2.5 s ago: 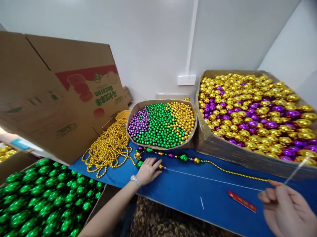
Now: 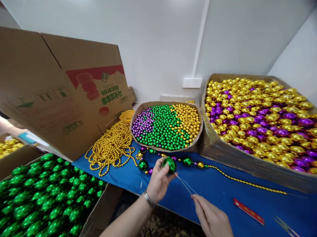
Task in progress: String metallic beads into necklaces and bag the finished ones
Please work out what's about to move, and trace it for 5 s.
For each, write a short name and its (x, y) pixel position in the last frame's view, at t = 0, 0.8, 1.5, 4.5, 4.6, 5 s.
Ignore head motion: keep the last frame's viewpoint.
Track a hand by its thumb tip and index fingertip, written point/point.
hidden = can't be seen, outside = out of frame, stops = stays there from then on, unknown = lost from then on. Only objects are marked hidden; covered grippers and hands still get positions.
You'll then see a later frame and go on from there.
long threading needle: (184, 184) (184, 172) (197, 170) hidden (208, 167) (194, 165)
large green bead: (169, 165) (193, 186) (203, 182) hidden (211, 180) (200, 183)
medium purple bead: hidden hidden hidden (197, 122) (186, 130) (179, 139)
left hand: (168, 165)/(167, 160) (174, 149)/(175, 145) (189, 138)/(191, 137) (201, 127)/(203, 120) (189, 133)/(191, 127) (185, 141)/(184, 136)
right hand: (198, 203)/(191, 196) (205, 204)/(199, 194) (214, 199)/(208, 191) unknown

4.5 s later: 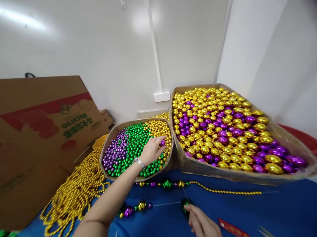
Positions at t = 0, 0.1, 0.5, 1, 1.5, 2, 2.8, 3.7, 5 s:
long threading needle: hidden (180, 193) (167, 195) (162, 202) (164, 204) (161, 196) (160, 197) (161, 198) (164, 199)
large green bead: hidden (184, 212) (174, 219) (175, 216) (176, 216) (173, 224) hidden hidden hidden
medium purple bead: (162, 142) (155, 152) (145, 168) (143, 179) (152, 192) (169, 209) stops
medium gold bead: hidden hidden hidden (142, 173) (142, 173) (142, 173) (142, 173) (142, 173) (147, 180)
small green bead: hidden hidden hidden hidden hidden hidden (146, 181) (149, 184) (162, 196)
left hand: (167, 147)/(168, 138) (159, 156)/(160, 147) (150, 170)/(151, 162) (137, 169)/(150, 173) (150, 183)/(157, 184) (138, 171)/(140, 168) (144, 178)/(149, 176) (146, 180)/(152, 180) (145, 177)/(150, 173)

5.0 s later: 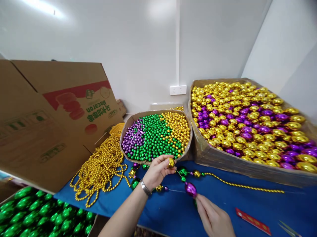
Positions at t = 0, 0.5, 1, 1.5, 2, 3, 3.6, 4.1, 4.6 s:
large green bead: hidden hidden (197, 204) (197, 203) (198, 204) (190, 203) (191, 203) (192, 202) hidden
small gold bead: hidden hidden (201, 217) (202, 216) (203, 217) (194, 217) (193, 216) (195, 216) hidden
medium purple bead: (191, 190) (188, 186) (191, 190) (192, 190) (192, 191) (193, 195) (192, 194) (196, 194) (211, 209)
medium gold bead: (171, 163) (175, 168) (175, 170) (174, 170) (176, 172) (180, 178) (178, 177) (182, 177) hidden
small green bead: (183, 179) (181, 177) (184, 181) (185, 181) (184, 182) (186, 186) (184, 185) (189, 185) hidden
small purple bead: hidden hidden hidden hidden hidden (142, 146) (168, 167) (177, 168) hidden
left hand: (170, 160)/(173, 157) (177, 170)/(177, 161) (179, 173)/(175, 164) (179, 172)/(175, 165) (181, 175)/(177, 168) (145, 149)/(146, 147) (167, 165)/(168, 164) (175, 167)/(175, 165) (221, 198)/(221, 199)
right hand: (200, 203)/(193, 195) (199, 200)/(194, 193) (199, 199)/(196, 196) (200, 199)/(197, 197) (198, 201)/(197, 197) (198, 198)/(198, 192) (199, 199)/(198, 193) (204, 200)/(203, 195) (221, 208)/(217, 199)

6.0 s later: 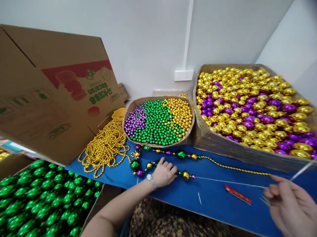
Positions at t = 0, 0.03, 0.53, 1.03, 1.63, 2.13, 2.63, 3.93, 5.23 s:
long threading needle: (301, 171) (293, 171) (255, 162) (226, 163) (180, 177) (179, 179) (184, 180) (194, 162) hidden
large green bead: hidden hidden hidden hidden (159, 157) (163, 158) (174, 167) (201, 174) (203, 177)
left hand: (178, 177)/(178, 170) (175, 177)/(176, 169) (91, 199)/(90, 201) unknown
right hand: (277, 176)/(273, 178) (273, 176)/(269, 178) (243, 177)/(238, 174) (222, 182)/(216, 179) (192, 196)/(185, 189) (194, 198)/(186, 191) (194, 194)/(187, 189) (208, 189)/(203, 183) (210, 185)/(205, 183)

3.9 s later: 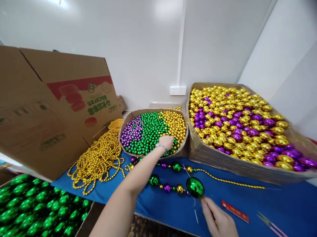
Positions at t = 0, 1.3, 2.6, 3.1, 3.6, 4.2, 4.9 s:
long threading needle: (188, 174) hidden (279, 189) (247, 181) (236, 179) (211, 177) (208, 182)
multicolored bead necklace strand: (164, 166) (164, 166) (162, 161) (169, 161) stops
large green bead: (195, 188) (199, 191) hidden (201, 195) stops
small gold bead: hidden (194, 182) hidden (213, 201) stops
medium purple bead: hidden hidden hidden hidden hidden (200, 152) (197, 163)
left hand: (171, 143)/(173, 141) (195, 179)/(195, 179) (208, 194)/(204, 186) (224, 143)/(224, 144) (223, 151)/(228, 151) (200, 149)/(199, 146) (201, 167)/(195, 156)
right hand: (203, 203)/(198, 198) (206, 200)/(201, 198) (263, 193)/(248, 186) (245, 194)/(232, 187) (239, 195)/(227, 187) (227, 201)/(220, 194) (221, 203)/(213, 193)

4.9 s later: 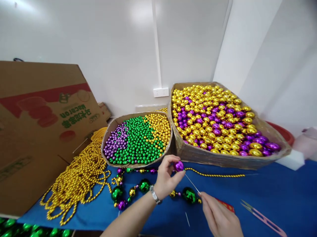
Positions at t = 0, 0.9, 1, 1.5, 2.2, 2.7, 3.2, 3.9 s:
long threading needle: (192, 184) (182, 178) (181, 179) (180, 181) (182, 181) (189, 179) (203, 185) (202, 183)
medium purple bead: (179, 167) (190, 189) (189, 190) (188, 191) (191, 193) (199, 192) (206, 191) (208, 196)
small green bead: hidden hidden hidden (166, 166) (170, 168) hidden hidden (200, 177)
left hand: (183, 170)/(177, 159) (150, 160)/(152, 158) (152, 157)/(154, 156) (165, 163)/(166, 163) (170, 166)/(170, 164) (180, 167)/(178, 163) (206, 176)/(204, 175) (204, 170)/(199, 171)
right hand: (205, 204)/(198, 194) (199, 204)/(193, 196) (198, 204)/(193, 196) (199, 206)/(193, 197) (202, 207)/(196, 198) (210, 207)/(204, 198) (209, 198)/(206, 198) (215, 201)/(211, 187)

